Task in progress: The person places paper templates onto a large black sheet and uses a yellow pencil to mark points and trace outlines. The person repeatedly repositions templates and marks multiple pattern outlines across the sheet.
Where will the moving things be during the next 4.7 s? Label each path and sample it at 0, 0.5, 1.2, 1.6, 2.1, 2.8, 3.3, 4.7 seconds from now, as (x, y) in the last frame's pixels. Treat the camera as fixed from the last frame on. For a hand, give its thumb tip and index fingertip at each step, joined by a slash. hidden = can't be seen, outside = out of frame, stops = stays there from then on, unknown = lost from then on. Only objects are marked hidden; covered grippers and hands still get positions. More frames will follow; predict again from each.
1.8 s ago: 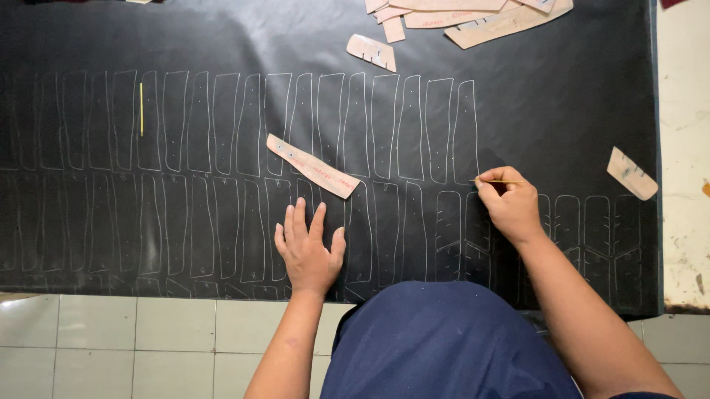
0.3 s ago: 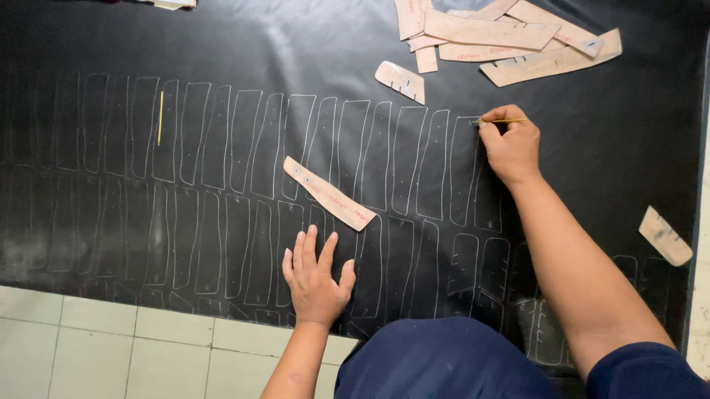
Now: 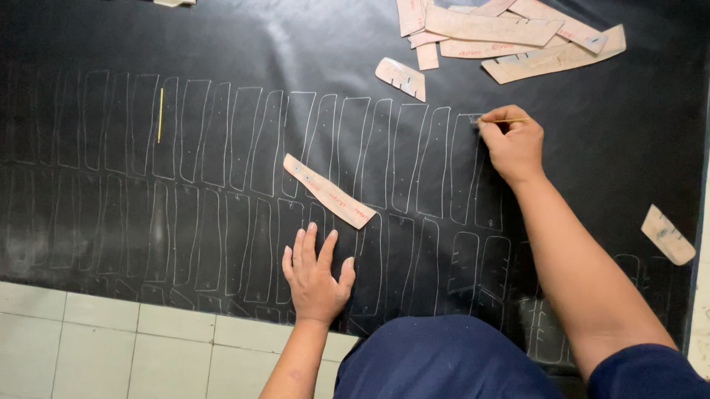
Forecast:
thin yellow pencil: (500, 121) (456, 209) (458, 156) (451, 105) (447, 107) (407, 199) (412, 184) (353, 188)
long tapered paper template: (330, 194) (330, 194) (330, 194) (269, 205) (265, 214) stops
left hand: (350, 260)/(333, 233) (351, 260)/(334, 234) (380, 244)/(369, 214) (319, 230)/(307, 204) (309, 235)/(299, 211) (313, 234)/(302, 212) (315, 235)/(304, 211) (321, 237)/(308, 211)
right hand: (483, 122)/(483, 120) (444, 213)/(442, 209) (447, 163)/(444, 157) (432, 109)/(432, 105) (433, 111)/(431, 106) (398, 206)/(393, 201) (401, 193)/(396, 190) (345, 195)/(341, 192)

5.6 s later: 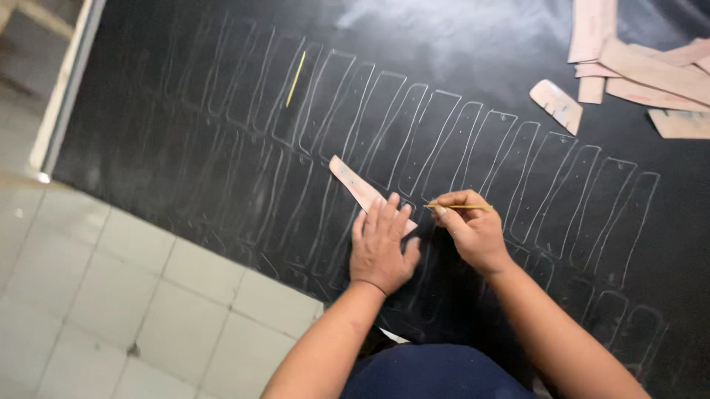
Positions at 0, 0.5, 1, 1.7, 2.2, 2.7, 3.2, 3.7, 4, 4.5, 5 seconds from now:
thin yellow pencil: (457, 206) (454, 209) (469, 110) (459, 116) (397, 197) (397, 191) (409, 97) (410, 90) (392, 111) (357, 172) (357, 166)
left hand: (415, 241)/(406, 206) (289, 201)/(289, 170) (229, 161)/(212, 128) (223, 168)/(206, 134) (226, 164)/(210, 130) (229, 162)/(213, 129) (229, 165)/(213, 130) (231, 167)/(214, 133) (231, 168)/(215, 132) (233, 165)/(216, 130) (207, 126)/(196, 96)
right hand: (443, 208)/(441, 201) (440, 200)/(442, 196) (456, 103)/(461, 102) (447, 108)/(449, 107) (385, 189)/(389, 185) (385, 186)/(388, 180) (396, 91)/(400, 89) (399, 82)/(403, 82) (381, 107)/(386, 109) (345, 168)/(348, 164) (345, 160)/(349, 157)

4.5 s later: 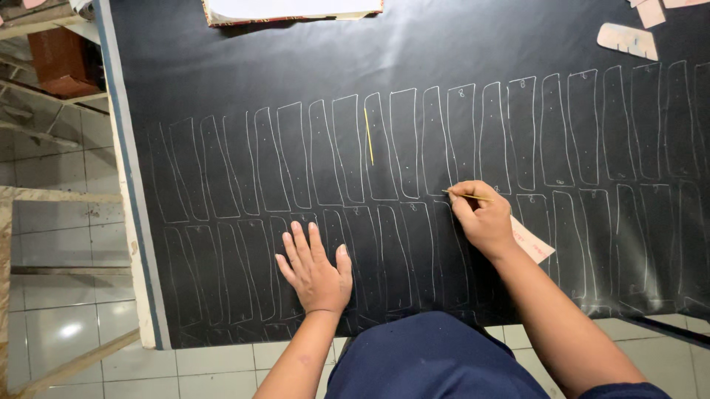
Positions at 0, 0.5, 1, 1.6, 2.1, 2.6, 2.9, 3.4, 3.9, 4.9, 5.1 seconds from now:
thin yellow pencil: (468, 196) (468, 191) (429, 94) (434, 95) (419, 195) (417, 195) (403, 159) (372, 103) (373, 119) (357, 192) (330, 135)
left hand: (342, 248)/(309, 225) (300, 225)/(275, 203) (278, 203)/(255, 176) (283, 204)/(259, 175) (282, 204)/(258, 176) (282, 204)/(258, 175) (284, 204)/(259, 176) (283, 205)/(259, 176) (282, 205)/(257, 176) (283, 205)/(252, 178) (283, 205)/(251, 178)
right hand: (455, 198)/(454, 192) (452, 191)/(454, 186) (413, 88)/(416, 87) (415, 88)/(417, 85) (403, 197)/(405, 191) (407, 197)/(405, 192) (387, 159)/(389, 154) (353, 97)/(356, 95) (353, 118)/(355, 116) (344, 193)/(342, 189) (317, 140)/(318, 135)

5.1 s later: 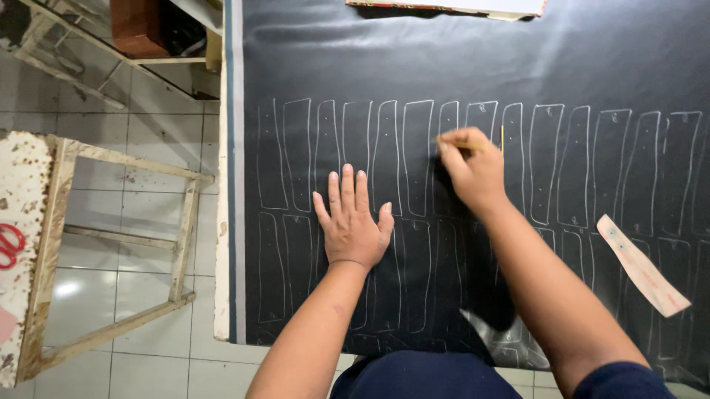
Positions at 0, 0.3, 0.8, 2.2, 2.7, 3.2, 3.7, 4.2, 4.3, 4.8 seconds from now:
thin yellow pencil: (459, 140) (448, 110) (446, 110) (399, 134) (382, 104) (360, 158) (347, 197) (345, 194) (345, 172) (312, 93)
left hand: (387, 206)/(357, 172) (386, 206)/(357, 173) (382, 208)/(350, 175) (379, 221)/(378, 207) (382, 217)/(377, 216) (386, 224)/(381, 213) (383, 220)/(375, 204) (380, 216)/(375, 208) (384, 222)/(379, 214) (380, 218)/(378, 213)
right hand: (444, 143)/(444, 137) (426, 103)/(427, 98) (427, 104)/(426, 100) (383, 135)/(382, 129) (367, 103)/(365, 99) (353, 165)/(347, 162) (345, 208)/(337, 203) (345, 202)/(337, 200) (341, 182)/(334, 181) (299, 98)/(297, 95)

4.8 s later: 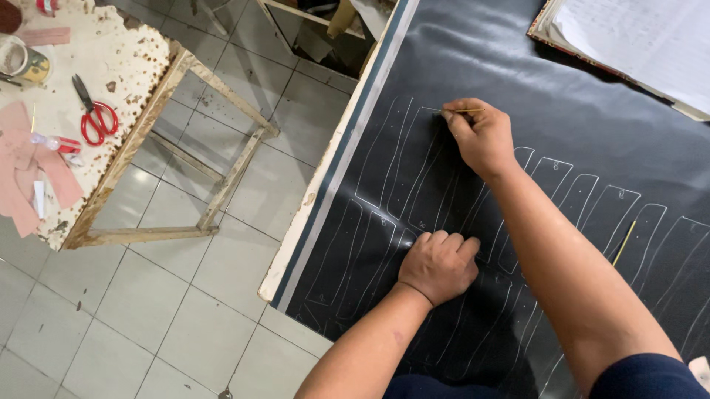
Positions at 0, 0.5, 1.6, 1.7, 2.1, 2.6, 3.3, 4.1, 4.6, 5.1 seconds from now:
thin yellow pencil: (460, 111) (460, 115) (389, 188) (392, 188) (554, 249) (626, 333) outside hidden hidden outside
long tapered paper template: (700, 371) (700, 371) (700, 371) (700, 371) (700, 371) (700, 371) outside outside outside outside
left hand: (469, 256)/(470, 250) (470, 255)/(470, 249) (473, 255)/(465, 244) (472, 253)/(464, 246) (463, 243)/(464, 233) (462, 242)/(465, 228) (544, 376)/(533, 333) (553, 380)/(542, 340) (546, 344)/(528, 314) outside
right hand: (447, 111)/(444, 106) (449, 118)/(443, 113) (385, 193)/(377, 186) (388, 195)/(379, 188) (551, 241)/(526, 235) outside outside outside outside outside

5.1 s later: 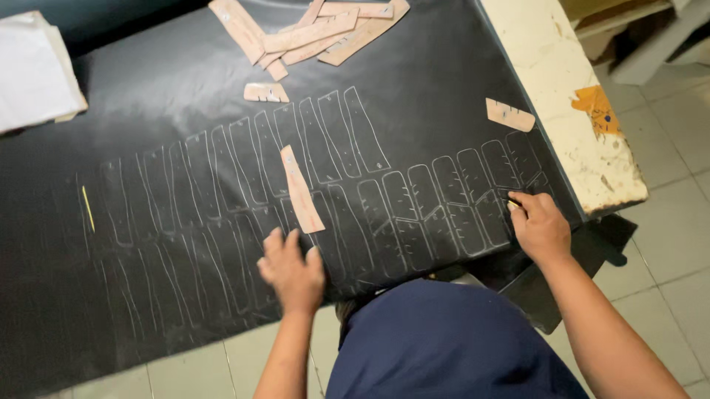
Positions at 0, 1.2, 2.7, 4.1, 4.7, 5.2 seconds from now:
thin yellow pencil: (514, 204) (580, 159) (525, 117) hidden (507, 117) (514, 114)
small notched paper template: (509, 115) (509, 115) (499, 111) stops
left hand: (315, 252)/(293, 233) (355, 247)/(334, 227) (442, 171)/(443, 150) (483, 142)/(489, 109) (486, 141)/(492, 110) (488, 142)/(494, 110)
right hand: (511, 206)/(512, 195) (572, 159)/(570, 154) (512, 119)/(513, 116) (495, 135)/(511, 116) (497, 135)/(510, 121) (505, 126)/(517, 116)

